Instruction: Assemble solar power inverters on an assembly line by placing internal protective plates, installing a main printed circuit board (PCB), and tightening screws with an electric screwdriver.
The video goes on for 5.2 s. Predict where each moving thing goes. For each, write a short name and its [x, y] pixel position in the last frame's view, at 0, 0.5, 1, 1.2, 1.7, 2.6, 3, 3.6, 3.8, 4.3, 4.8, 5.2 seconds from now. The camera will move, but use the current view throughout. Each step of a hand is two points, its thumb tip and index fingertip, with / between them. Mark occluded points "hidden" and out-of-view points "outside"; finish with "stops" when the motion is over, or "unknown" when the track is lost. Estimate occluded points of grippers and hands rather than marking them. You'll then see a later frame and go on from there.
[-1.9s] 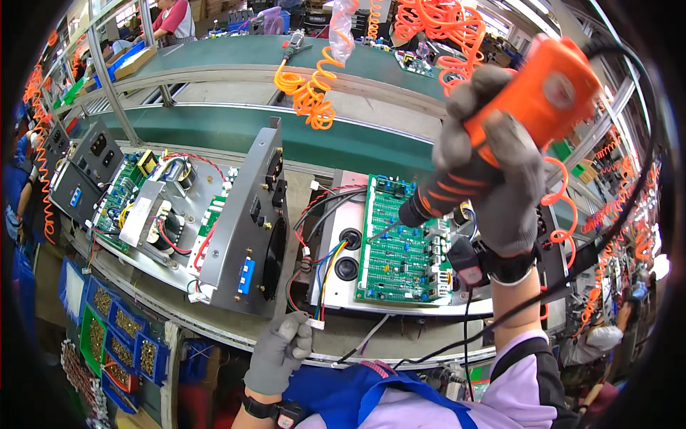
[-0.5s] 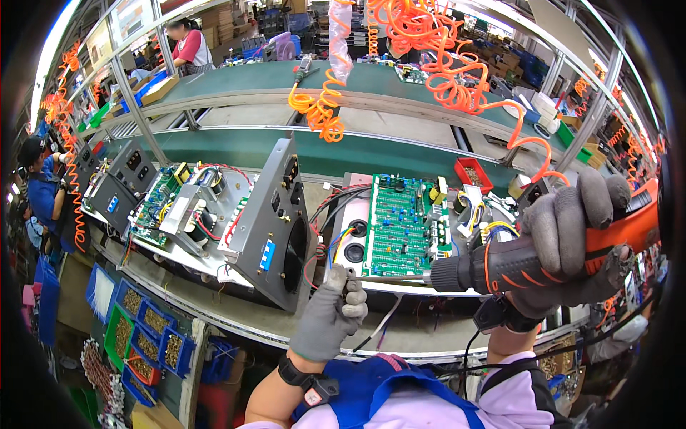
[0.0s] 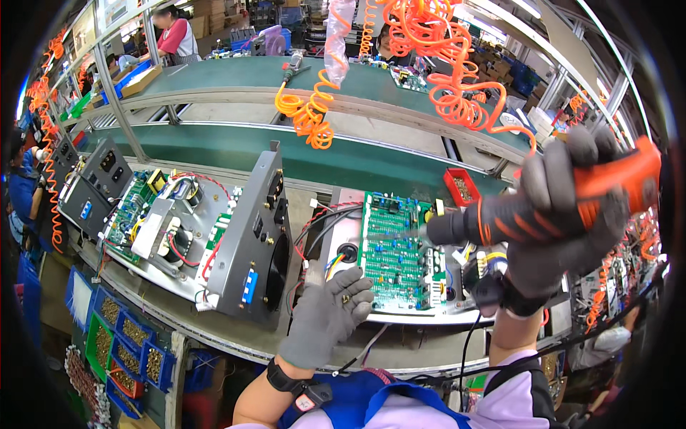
orange and black electric screwdriver: [557, 206] [444, 92] [418, 78] [393, 74] [410, 70] [587, 337] [585, 308] [539, 126] [532, 119] [525, 122] [520, 111] [571, 130]
handful of small screws: [346, 300] [323, 283] [319, 278] [319, 275] hidden hidden hidden hidden hidden hidden hidden hidden
left hand: [315, 262]/[355, 276] [297, 257]/[332, 265] [297, 256]/[325, 259] [296, 257]/[322, 256] [315, 265]/[331, 259] [339, 302]/[352, 306] [352, 286]/[370, 293] [316, 246]/[333, 256] [313, 240]/[330, 246] [311, 241]/[326, 245] [335, 215]/[350, 217] [412, 139]/[409, 146]
right hand: [618, 201]/[600, 139] [438, 72]/[437, 59] [408, 61]/[405, 52] [379, 58]/[375, 56] [404, 45]/[395, 41] [626, 353]/[625, 316] [621, 319]/[629, 272] [535, 114]/[533, 100] [521, 110]/[520, 99] [509, 106]/[511, 98] [512, 101]/[512, 94] [579, 106]/[581, 107]

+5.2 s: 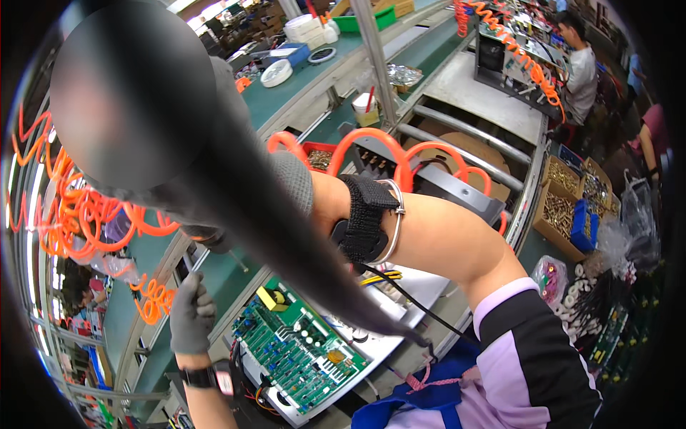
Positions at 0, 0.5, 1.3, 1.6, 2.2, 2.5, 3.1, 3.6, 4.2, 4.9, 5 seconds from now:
orange and black electric screwdriver: [161, 150] [192, 87] [173, 100] [206, 106] [147, 151] [132, 160] [71, 302] [86, 291] [101, 289] hidden hidden
left hand: [194, 275]/[200, 279] [278, 260]/[273, 262] [290, 272]/[285, 272] [290, 281]/[287, 280] [297, 287]/[299, 288] [281, 267]/[281, 257] [245, 275]/[253, 279] [249, 276]/[257, 278] [230, 278]/[236, 263] [249, 376]/[259, 330] [307, 413]/[317, 376]
right hand: [109, 139]/[121, 116] [143, 112]/[154, 85] [127, 154]/[144, 116] [129, 140]/[149, 100] [131, 89]/[162, 57] [112, 99]/[169, 51] [133, 238]/[137, 205] [131, 249]/[136, 219] [134, 245]/[139, 226] unknown

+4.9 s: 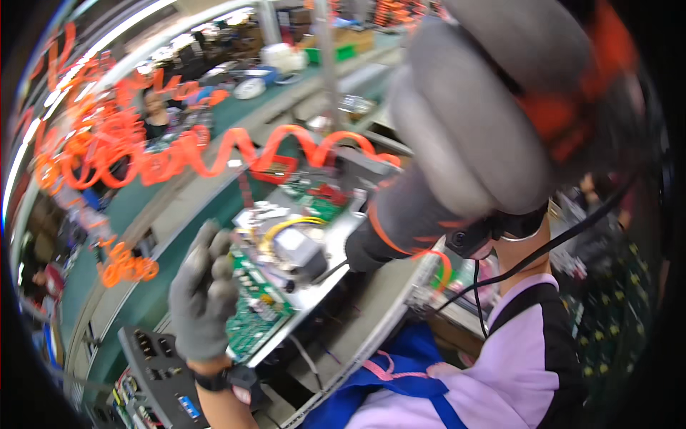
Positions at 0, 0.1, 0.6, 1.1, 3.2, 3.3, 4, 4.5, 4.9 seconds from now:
orange and black electric screwdriver: [504, 150] [562, 194] [478, 293] [480, 311] stops
left hand: [198, 258]/[212, 232] [235, 294]/[248, 265] [296, 379]/[299, 363] [270, 420]/[271, 399] [290, 419]/[269, 416] [292, 422]/[271, 419] [323, 409]/[307, 404] [368, 352]/[365, 340] [391, 345]/[386, 334]
right hand: [554, 42]/outside [624, 206]/[580, 164] [486, 303]/[478, 289] [444, 305]/[438, 290] [378, 178]/[384, 139] [370, 171]/[371, 131] [339, 118]/[339, 115] [413, 300]/[411, 287] [504, 336]/[509, 334]

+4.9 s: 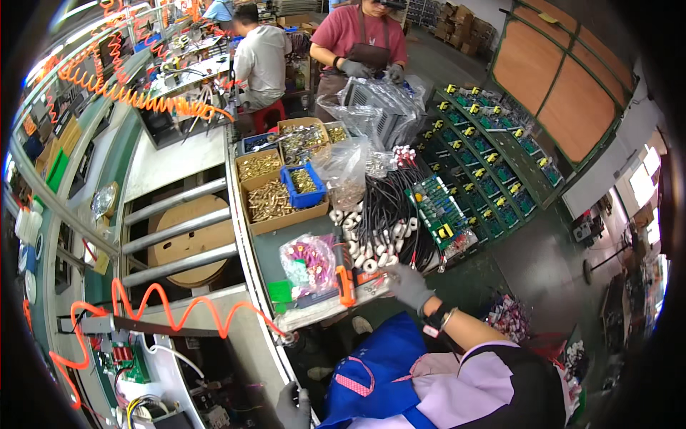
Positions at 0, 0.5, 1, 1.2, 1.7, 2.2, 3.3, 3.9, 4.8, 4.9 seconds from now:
black cable with red ends: hidden hidden [316, 227] [133, 301] [126, 378] [124, 339] [159, 325] [215, 380] hidden hidden
left hand: [305, 393]/[293, 385] [328, 365]/[316, 361] [301, 351]/[286, 345] [218, 381]/[208, 377] [200, 326]/[188, 320] [195, 318]/[187, 311] [212, 323]/[211, 313] [228, 385]/[223, 385] [142, 370]/[124, 354] [139, 369]/[129, 359]
right hand: [387, 282]/[389, 273] [418, 228]/[419, 233] [309, 230]/[306, 233] [151, 333]/[141, 324] [139, 343]/[133, 340] [127, 340]/[126, 333] [157, 338]/[145, 322] [286, 362]/[268, 359] [281, 343]/[267, 338] [290, 347]/[275, 341]

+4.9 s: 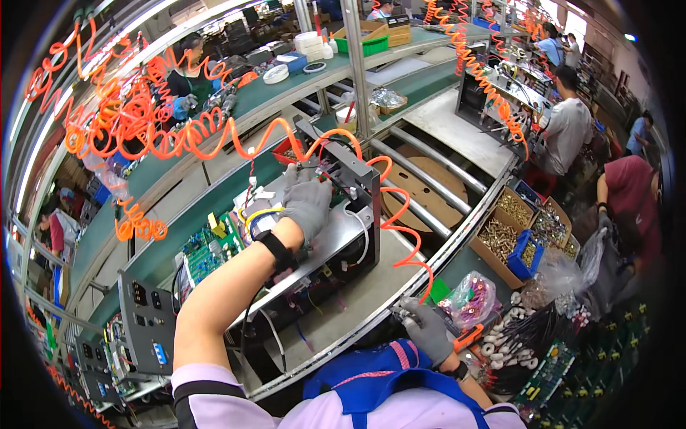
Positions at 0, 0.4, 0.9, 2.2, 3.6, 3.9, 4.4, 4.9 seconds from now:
white and blue circuit breaker with red wires: hidden hidden hidden hidden hidden hidden outside [299, 374]
left hand: [320, 206]/[322, 194] [311, 203]/[310, 200] [286, 177]/[280, 176] outside unknown
right hand: [409, 320]/[408, 307] [359, 243]/[358, 216] [350, 219]/[353, 211] [344, 270]/[341, 246] [243, 416]/[228, 408] outside outside [293, 424]/[253, 369]

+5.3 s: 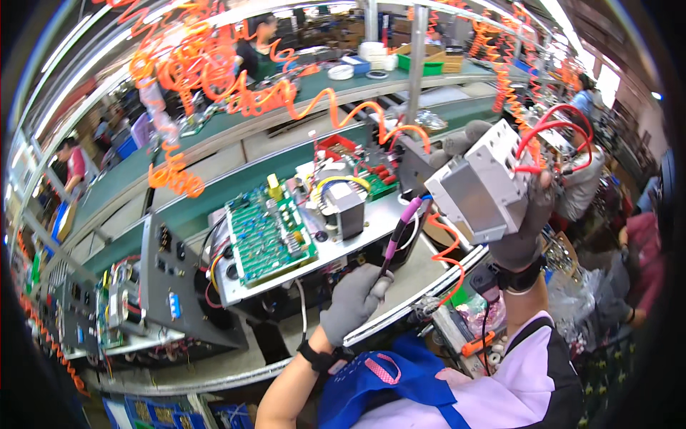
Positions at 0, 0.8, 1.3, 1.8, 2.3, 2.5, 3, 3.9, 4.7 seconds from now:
white and blue circuit breaker with red wires: [482, 188] [425, 150] [397, 178] [404, 194] [394, 176] [395, 180] [391, 172] [399, 168] [402, 189]
left hand: [387, 283]/[390, 278] [406, 197]/[404, 195] [413, 214]/[402, 206] [417, 208]/[381, 191] [395, 178]/[373, 177] [396, 184]/[375, 182] [392, 177]/[375, 176] [407, 177]/[382, 162] [410, 211]/[398, 188]
right hand: [547, 178]/[492, 147] [470, 129]/[440, 110] [384, 150]/[390, 166] [441, 150]/[437, 146] [450, 259]/[440, 248] [401, 255]/[401, 240] [381, 243]/[385, 230] [381, 246]/[387, 247] [375, 242]/[381, 229]

